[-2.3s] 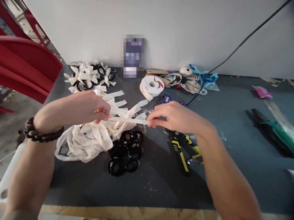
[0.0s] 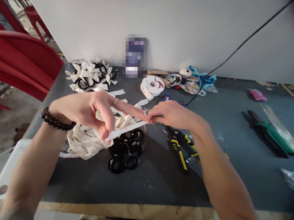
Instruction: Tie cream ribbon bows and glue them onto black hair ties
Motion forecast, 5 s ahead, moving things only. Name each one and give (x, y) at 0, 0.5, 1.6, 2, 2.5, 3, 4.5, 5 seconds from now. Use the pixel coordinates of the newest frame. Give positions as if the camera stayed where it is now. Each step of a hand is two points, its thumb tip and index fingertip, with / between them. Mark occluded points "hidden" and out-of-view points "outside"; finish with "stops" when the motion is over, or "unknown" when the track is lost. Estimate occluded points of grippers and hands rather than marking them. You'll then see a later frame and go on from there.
cream ribbon strip: (126, 129) (140, 127) (137, 119) (137, 118) (138, 117) (137, 121) (137, 115) (137, 114)
left hand: (117, 138)/(102, 139) (125, 129)/(125, 137) (136, 117)/(124, 124) (127, 117)/(125, 116) (128, 122)/(122, 121) (136, 117)/(130, 113) (134, 114)/(124, 105) (138, 121)/(132, 106)
right hand: (151, 119)/(149, 125) (151, 129)/(155, 138) (149, 122)/(147, 122) (144, 117)/(146, 116) (147, 114)/(151, 115) (142, 115)/(141, 114) (145, 112)/(145, 110) (135, 116)/(143, 116)

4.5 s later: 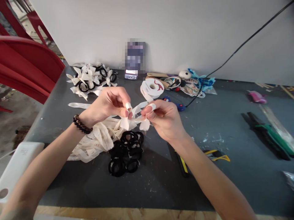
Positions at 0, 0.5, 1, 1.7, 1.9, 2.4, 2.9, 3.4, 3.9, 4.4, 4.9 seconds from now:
cream ribbon strip: (137, 119) (137, 117) (134, 122) (131, 131) (132, 132) (135, 127) (137, 123) (138, 123) (140, 115) (140, 114) (134, 119)
left hand: (134, 117)/(124, 108) (138, 124)/(132, 109) (127, 129)/(136, 122) (126, 138)/(122, 136) (122, 136)/(121, 134) (124, 131)/(126, 130) (130, 125)/(129, 121) (137, 127)/(135, 123) (146, 119)/(139, 112) (141, 118)/(136, 114) (134, 125)/(134, 114)
right hand: (145, 115)/(145, 113) (135, 119)/(144, 119) (135, 124)/(137, 123) (133, 129)/(129, 127) (136, 137)/(135, 137) (143, 133)/(144, 132) (155, 128)/(155, 125) (139, 123)/(146, 122) (138, 119)/(155, 114) (144, 111)/(147, 111) (132, 117)/(138, 114)

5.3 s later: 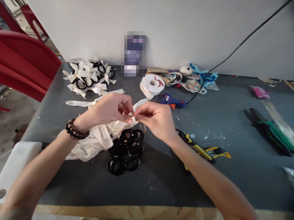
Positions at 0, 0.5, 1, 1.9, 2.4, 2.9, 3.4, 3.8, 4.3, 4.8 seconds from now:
cream ribbon strip: (133, 117) (133, 113) (134, 112) (132, 109) (135, 109) (134, 110) (131, 110) (135, 104) (137, 102) (137, 105)
left hand: (134, 123)/(130, 115) (135, 115)/(128, 112) (135, 118)/(127, 114) (134, 114)/(127, 112) (132, 112)/(129, 114) (134, 115)/(127, 114) (133, 109)/(129, 106) (135, 106)/(137, 103) (131, 100)/(129, 102) (142, 111)/(140, 97)
right hand: (129, 117)/(135, 116) (129, 119)/(133, 111) (134, 110)/(135, 111) (132, 114)/(131, 113) (133, 114)/(133, 118) (134, 113)/(135, 117) (133, 113)/(129, 114) (138, 103)/(138, 104) (144, 99)/(145, 102) (139, 103)/(141, 105)

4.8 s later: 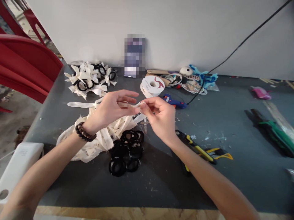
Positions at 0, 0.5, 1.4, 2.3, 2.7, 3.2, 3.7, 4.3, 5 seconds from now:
cream ribbon strip: (137, 106) (135, 105) (137, 107) (139, 116) (138, 109) (137, 109) (138, 120) (139, 113) (133, 116)
left hand: (142, 112)/(140, 98) (137, 108)/(132, 102) (139, 107)/(135, 108) (144, 120)/(137, 126) (144, 108)/(140, 108) (139, 113)/(135, 115) (139, 124)/(138, 125) (142, 114)/(139, 117) (138, 118)/(133, 121)
right hand: (139, 104)/(141, 106) (139, 106)/(138, 104) (141, 103)/(141, 107) (139, 104)/(139, 109) (140, 106)/(140, 107) (142, 104)/(139, 102) (135, 113)/(135, 114) (142, 100)/(138, 103) (136, 113)/(137, 110)

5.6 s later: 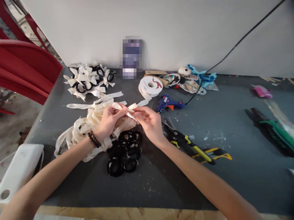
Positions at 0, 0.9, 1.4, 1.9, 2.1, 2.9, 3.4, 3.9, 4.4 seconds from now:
cream ribbon strip: (129, 112) (133, 115) (133, 116) (133, 116) (134, 117) (134, 119) (134, 122) (133, 118) (135, 119)
left hand: (130, 109)/(126, 110) (131, 115)/(131, 117) (133, 118)/(131, 118) (134, 118)/(128, 115) (136, 121)/(129, 116) (139, 127)/(132, 114) (137, 124)/(134, 120) (132, 115)/(132, 110) (135, 120)/(133, 114)
right hand: (134, 114)/(133, 111) (136, 118)/(138, 123) (137, 116)/(134, 116) (138, 117)/(131, 114) (138, 117)/(133, 116) (138, 118)/(134, 119) stops

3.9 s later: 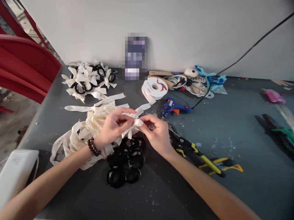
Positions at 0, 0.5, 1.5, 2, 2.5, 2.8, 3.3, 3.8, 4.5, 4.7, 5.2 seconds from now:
left hand: (135, 121)/(135, 114) (138, 126)/(136, 119) (134, 124)/(136, 124) (134, 120)/(133, 120) (137, 125)/(137, 122) (132, 124)/(134, 123) (134, 126)/(131, 131) (136, 130)/(135, 135) (139, 129)/(134, 128) (138, 129)/(137, 128) (137, 128)/(138, 126)
right hand: (136, 123)/(137, 123) (138, 122)/(138, 124) (138, 123)/(138, 125) (138, 121)/(140, 124) (139, 122)/(139, 116) (139, 123)/(137, 120) (140, 124)/(138, 123) (141, 123)/(136, 124) (140, 123)/(138, 126) stops

